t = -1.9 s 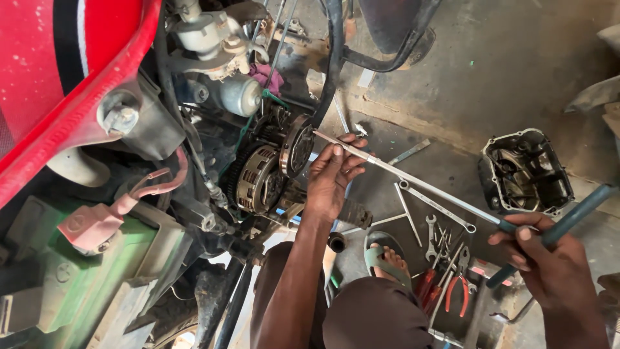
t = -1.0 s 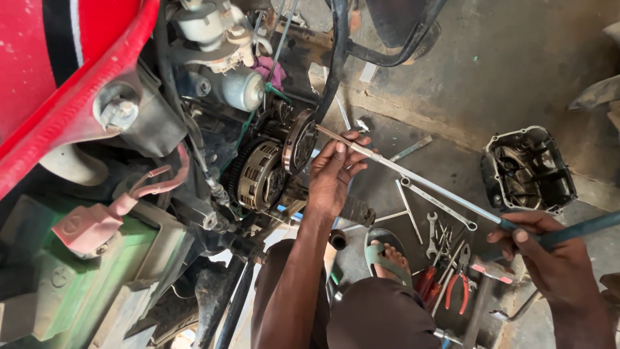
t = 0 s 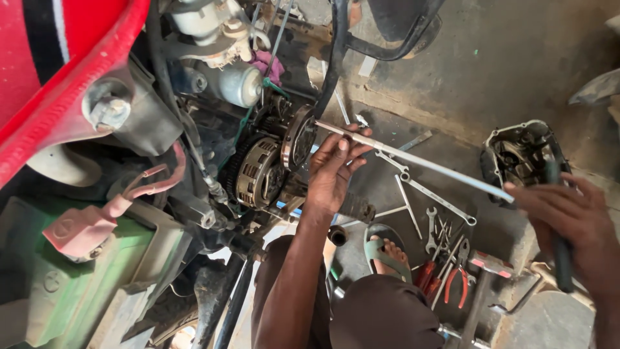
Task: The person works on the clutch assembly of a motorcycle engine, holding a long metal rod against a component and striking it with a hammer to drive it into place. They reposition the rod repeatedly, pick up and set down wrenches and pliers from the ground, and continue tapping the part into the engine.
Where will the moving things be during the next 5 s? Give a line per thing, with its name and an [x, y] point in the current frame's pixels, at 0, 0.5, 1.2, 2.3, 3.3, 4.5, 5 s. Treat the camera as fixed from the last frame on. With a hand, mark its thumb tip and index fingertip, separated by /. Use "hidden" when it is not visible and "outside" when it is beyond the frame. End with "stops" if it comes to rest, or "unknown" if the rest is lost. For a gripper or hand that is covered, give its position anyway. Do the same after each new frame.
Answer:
long T-handle wrench with teal grip: [463, 178] [461, 218] [462, 251] [495, 256] [444, 283] [428, 275] [428, 275]
short metal screwdriver bit: [329, 127] [348, 142] [325, 157] [354, 179] [323, 168] [328, 169] [323, 170]
red-headed hammer: [490, 265] [490, 265] [490, 265] [490, 265] [490, 265] [492, 259] [510, 225]
left hand: [343, 142]/[353, 128] [363, 157]/[373, 148] [327, 163]/[332, 160] [362, 183]/[358, 172] [324, 170]/[321, 161] [326, 169]/[325, 165] [321, 171]/[318, 167]
right hand: [526, 219]/[511, 187] [498, 254]/[493, 231] [493, 269]/[486, 265] [528, 289]/[515, 282] [467, 307]/[450, 315] [478, 267]/[488, 271] [479, 240]/[487, 229]

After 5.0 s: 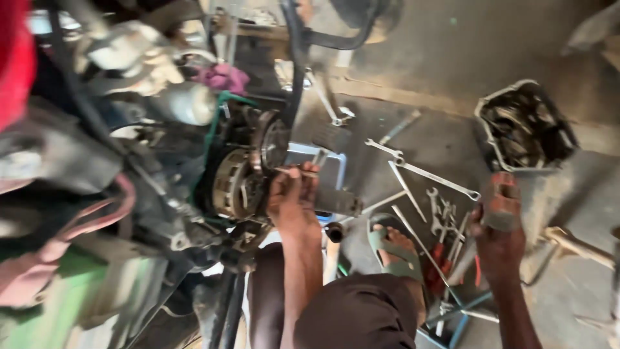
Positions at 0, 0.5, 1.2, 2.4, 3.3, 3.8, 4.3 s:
red-headed hammer: [502, 201] [368, 180] [361, 188] [344, 184] [502, 233] [515, 226] [506, 230]
left hand: [293, 173]/[291, 170] [289, 175]/[288, 171] [286, 173]/[285, 170] [286, 169]/[284, 168] [301, 163]/[299, 162] [299, 166]/[297, 163] [289, 176]/[292, 165]
right hand: [477, 219]/[485, 206] [395, 196]/[350, 206] [385, 203]/[344, 215] [366, 195]/[333, 210] [499, 245]/[508, 240] [505, 229]/[508, 226] [453, 206]/[456, 202]

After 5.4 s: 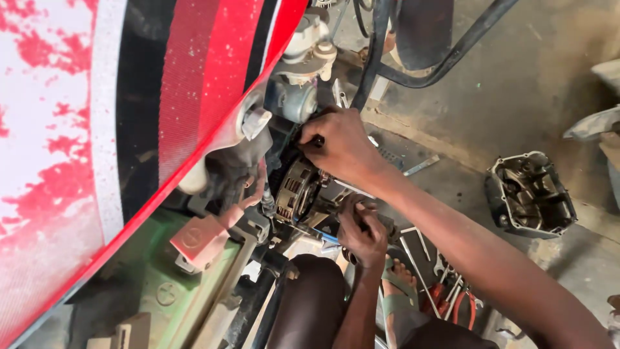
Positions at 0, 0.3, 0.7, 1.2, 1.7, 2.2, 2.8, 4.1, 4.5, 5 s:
long T-handle wrench with teal grip: [420, 279] [420, 279] [420, 279] [420, 279] [420, 279] [419, 282] [481, 276] [472, 254] [475, 265] [472, 277]
short metal screwdriver bit: [354, 189] [354, 189] [354, 189] [354, 189] [354, 189] [354, 189] [354, 189] [340, 195] [340, 198] [335, 200]
left hand: [358, 203]/[355, 195] [357, 203]/[354, 195] [359, 202]/[357, 194] [360, 205]/[356, 196] [366, 204]/[358, 193] [361, 208]/[357, 195] [392, 224]/[391, 209] [352, 201]/[357, 191] [343, 199]/[356, 197] [337, 197]/[354, 206]
right hand: [309, 151]/[304, 141] [321, 158]/[304, 147] [319, 151]/[302, 145] [340, 143]/[321, 135] [478, 338]/[479, 340] [433, 321]/[442, 317] [540, 304]/[528, 293] [533, 270]/[535, 283] [531, 282]/[530, 296] [533, 296]/[527, 307]

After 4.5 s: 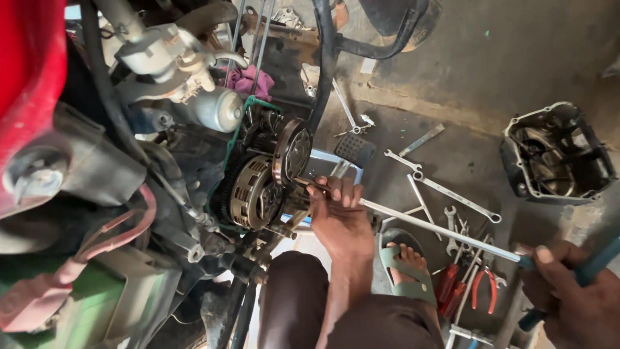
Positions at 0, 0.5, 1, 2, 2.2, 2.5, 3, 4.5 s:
long T-handle wrench with teal grip: [473, 241] [469, 248] [460, 249] [487, 288] [484, 280] [474, 271] [511, 264] [537, 302]
short metal screwdriver bit: [310, 184] [306, 187] [297, 190] [299, 184] [305, 181] [327, 175] [361, 166] hidden
silver T-shaped socket wrench: [424, 207] [424, 207] [424, 207] [424, 207] [424, 207] [424, 207] [424, 207] [452, 217]
left hand: [311, 186]/[324, 182] [306, 184]/[322, 192] [293, 189]/[319, 201] [283, 183]/[299, 182] [291, 182]/[305, 180] [311, 174]/[326, 170] [354, 168]/[365, 161] [388, 210]/[388, 203]
right hand: [543, 256]/[542, 272] [553, 270]/[548, 283] [527, 262]/[533, 233] [521, 296]/[520, 289] [522, 287]/[514, 294] [515, 312]/[516, 314] [483, 318]/[483, 318] [446, 223]/[444, 219]

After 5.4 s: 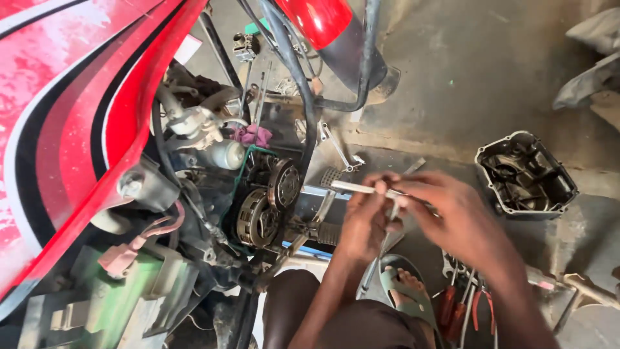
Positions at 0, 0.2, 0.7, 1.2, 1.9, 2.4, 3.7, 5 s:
red-headed hammer: [539, 280] [534, 278] [527, 275] [531, 272] [506, 225] [458, 228] [474, 220] [471, 218]
silver T-shaped socket wrench: [387, 193] [360, 198] [336, 190] [333, 189] [333, 191] [333, 191] [326, 191] [333, 193]
left hand: [379, 185]/[392, 178] [338, 180]/[349, 189] [310, 177]/[322, 185] [306, 176]/[319, 186] [307, 178]/[318, 187] [305, 177]/[318, 187] [299, 177]/[311, 185] [304, 179]/[318, 188]
right hand: [414, 200]/[410, 182] [500, 227]/[502, 223] [506, 291]/[531, 294] [517, 285]/[535, 279] [503, 242]/[490, 219] [470, 241]/[436, 225] [492, 237]/[443, 233] [507, 251]/[458, 241]

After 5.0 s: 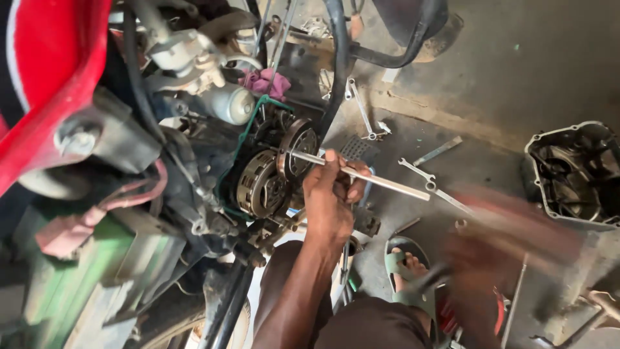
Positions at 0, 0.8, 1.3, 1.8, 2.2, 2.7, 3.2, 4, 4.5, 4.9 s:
red-headed hammer: [518, 225] [514, 225] [468, 211] [481, 222] [525, 232] [507, 230] [496, 229] [514, 239] [549, 238] [535, 237]
right hand: [563, 277]/[499, 251] [541, 251]/[472, 240] [490, 236]/[457, 198] [499, 248]/[470, 208] [547, 266]/[485, 236] [531, 259]/[466, 247] [521, 256]/[457, 241] [543, 316]/[476, 285] [567, 273]/[503, 248] [554, 270]/[488, 258]

